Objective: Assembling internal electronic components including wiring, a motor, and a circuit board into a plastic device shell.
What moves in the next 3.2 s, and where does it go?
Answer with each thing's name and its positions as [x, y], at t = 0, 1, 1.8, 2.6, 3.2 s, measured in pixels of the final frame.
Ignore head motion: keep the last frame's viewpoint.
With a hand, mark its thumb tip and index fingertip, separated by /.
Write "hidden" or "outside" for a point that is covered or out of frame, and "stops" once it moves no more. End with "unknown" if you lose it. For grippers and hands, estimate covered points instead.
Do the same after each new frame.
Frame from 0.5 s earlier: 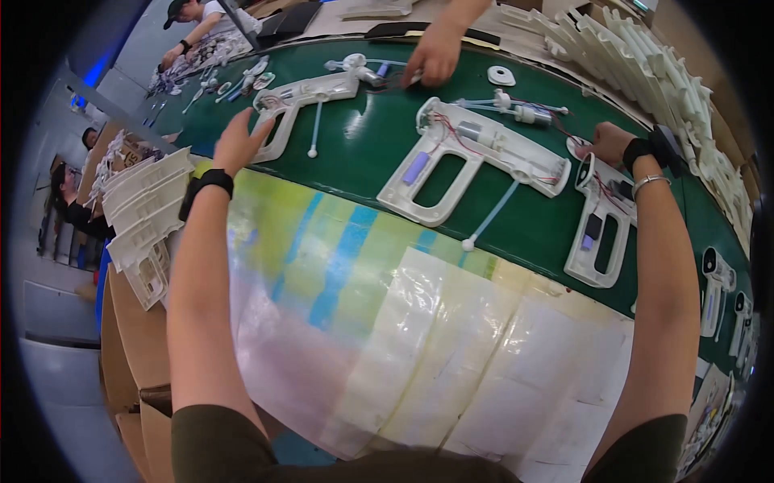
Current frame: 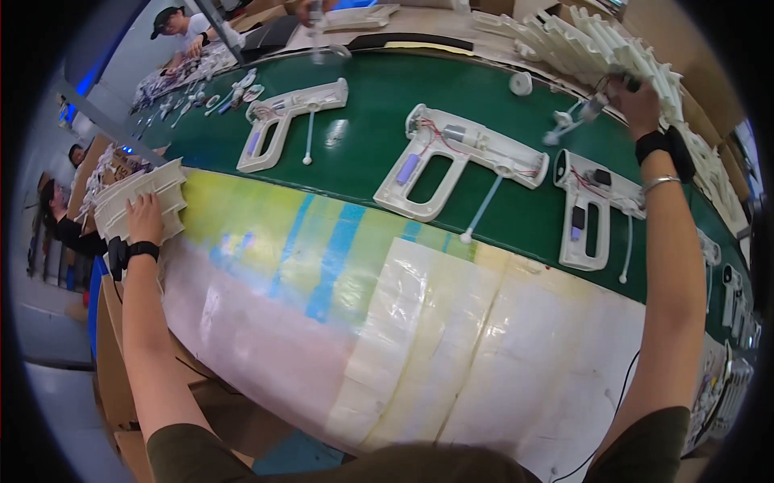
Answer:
wired motor, circuit board and battery assembly: [590, 109] [560, 452] [470, 479] [422, 352] [443, 369]
white plastic gun-shaped shell half: [143, 196] [417, 366] [422, 438] stops
left hand: [157, 224]/[150, 193] [516, 337]/[522, 306] outside/[481, 435] [366, 355]/[357, 335] [401, 356]/[393, 341]
right hand: [607, 76]/[623, 79] [603, 437]/[618, 424] outside/[500, 469] [440, 350]/[463, 336] [460, 378]/[483, 372]

